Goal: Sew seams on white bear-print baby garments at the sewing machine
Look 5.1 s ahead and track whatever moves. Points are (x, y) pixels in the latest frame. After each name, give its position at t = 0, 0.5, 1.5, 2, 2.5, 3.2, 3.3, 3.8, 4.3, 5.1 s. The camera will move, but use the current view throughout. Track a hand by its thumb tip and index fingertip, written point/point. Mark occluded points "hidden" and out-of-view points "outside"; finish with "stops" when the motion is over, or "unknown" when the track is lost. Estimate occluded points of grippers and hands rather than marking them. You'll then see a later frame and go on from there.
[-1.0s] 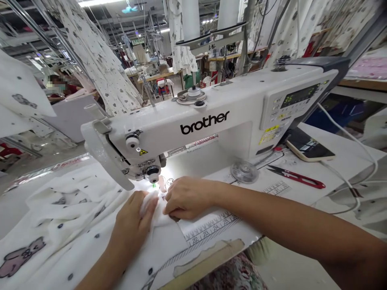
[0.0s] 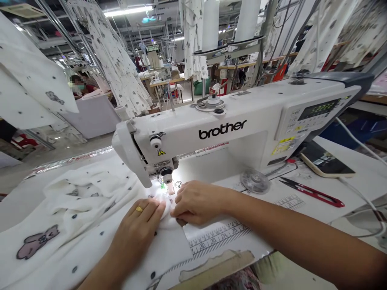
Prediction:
white bear-print garment: (85, 219) (85, 220) (84, 214) (80, 213) (83, 213) (79, 211) (79, 211) (78, 213) (80, 209) (81, 210)
left hand: (155, 213)/(166, 207) (152, 218)/(170, 206) (148, 201)/(166, 195) (149, 199)/(165, 195) (145, 213)/(160, 204) (134, 207)/(149, 203) (142, 206)/(150, 206) (157, 217)/(167, 217) (153, 210)/(162, 211) (149, 210)/(160, 210)
right hand: (182, 217)/(184, 222) (181, 217)/(184, 220) (170, 205)/(167, 194) (171, 205)/(169, 201) (177, 225)/(176, 223) (177, 230)/(171, 230) (176, 232)/(172, 232) (176, 245)/(180, 239) (176, 244)/(179, 236) (174, 211)/(168, 209)

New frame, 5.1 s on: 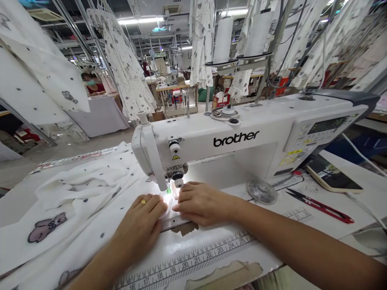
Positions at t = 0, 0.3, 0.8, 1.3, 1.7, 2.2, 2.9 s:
left hand: (156, 214)/(166, 215) (163, 213)/(165, 221) (167, 215)/(175, 219) (167, 208)/(173, 208) (165, 209)/(173, 205) (163, 212)/(173, 207) (156, 207)/(168, 193)
right hand: (181, 216)/(174, 213) (180, 225)/(179, 222) (182, 228)/(183, 225) (179, 223)/(177, 214) (179, 206)/(180, 206) (178, 212)/(178, 208) (177, 213)/(176, 198)

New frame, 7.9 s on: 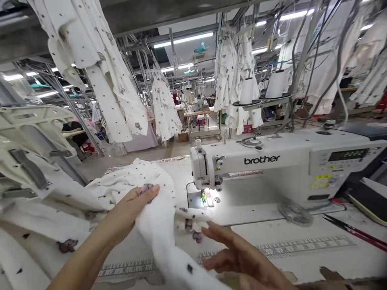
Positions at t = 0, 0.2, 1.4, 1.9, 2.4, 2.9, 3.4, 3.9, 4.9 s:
narrow white bear-print fabric piece: (162, 230) (161, 235) (168, 243) (171, 244) (154, 225) (166, 220) (176, 209) (178, 200) (174, 199)
left hand: (161, 188)/(157, 204) (159, 201)/(150, 212) (141, 187)/(137, 183) (191, 197)/(195, 188) (165, 224)/(168, 213) (189, 225)/(198, 214) (197, 219)/(209, 210) (195, 209)/(208, 203) (201, 209)/(205, 206)
right hand: (236, 267)/(212, 222) (210, 267)/(201, 220) outside outside/(209, 287) (224, 236)/(218, 233) (213, 224)/(205, 215) (218, 228)/(218, 225) (216, 222)/(213, 217) (212, 214)/(211, 208)

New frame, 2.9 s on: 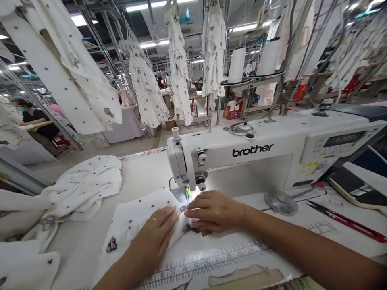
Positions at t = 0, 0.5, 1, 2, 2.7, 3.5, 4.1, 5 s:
narrow white bear-print fabric piece: (139, 230) (154, 212) (156, 202) (151, 200) (148, 201) (149, 195) (140, 194) (137, 218)
left hand: (170, 228)/(181, 213) (179, 219)/(192, 208) (177, 208)/(192, 200) (183, 207)/(189, 204) (184, 204)/(191, 207) (177, 195)/(187, 197) (167, 187)/(175, 189) (181, 206)/(185, 201)
right hand: (195, 227)/(187, 217) (201, 230)/(202, 224) (200, 222)/(197, 216) (196, 212)/(195, 205) (196, 208)/(196, 208) (196, 214)/(191, 201) (197, 207)/(195, 203) (198, 215)/(191, 210)

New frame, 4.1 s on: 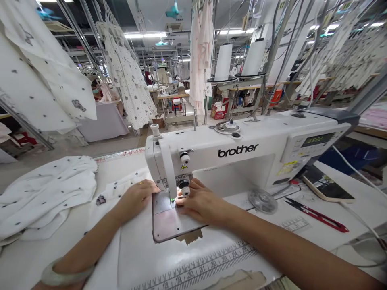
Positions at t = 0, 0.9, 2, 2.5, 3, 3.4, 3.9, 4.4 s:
narrow white bear-print fabric piece: (115, 201) (107, 233) (112, 234) (115, 231) (114, 230) (114, 229) (118, 223) (117, 221)
left hand: (149, 191)/(158, 192) (163, 212)/(167, 206) (162, 222)/(177, 207) (162, 219)/(176, 206) (162, 217)/(175, 204) (161, 215)/(176, 205) (156, 206)/(173, 204) (155, 207)/(173, 202)
right hand: (181, 212)/(179, 207) (181, 222)/(174, 216) (179, 217)/(176, 214) (180, 215)/(180, 214) (179, 216)/(181, 212) (183, 217)/(178, 213) (182, 217)/(177, 209) (181, 220)/(174, 209)

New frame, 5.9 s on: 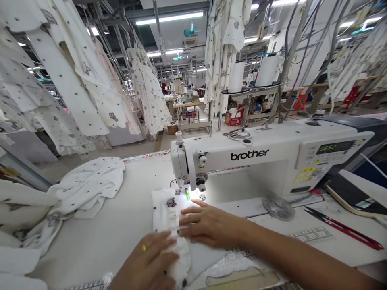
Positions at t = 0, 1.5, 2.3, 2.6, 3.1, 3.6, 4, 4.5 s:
narrow white bear-print fabric piece: (171, 230) (178, 237) (172, 245) (170, 248) (147, 270) hidden hidden hidden
large white bear-print garment panel: (18, 242) (18, 242) outside outside outside (103, 267) (72, 286) (105, 257)
left hand: (168, 278)/(177, 258) (187, 222)/(188, 204) unknown
right hand: (191, 241)/(178, 235) (197, 216)/(188, 209) (196, 217)/(188, 210) (194, 219)/(187, 211) outside/(148, 262) (160, 257)/(161, 233) (144, 260)/(151, 227) outside/(177, 264)

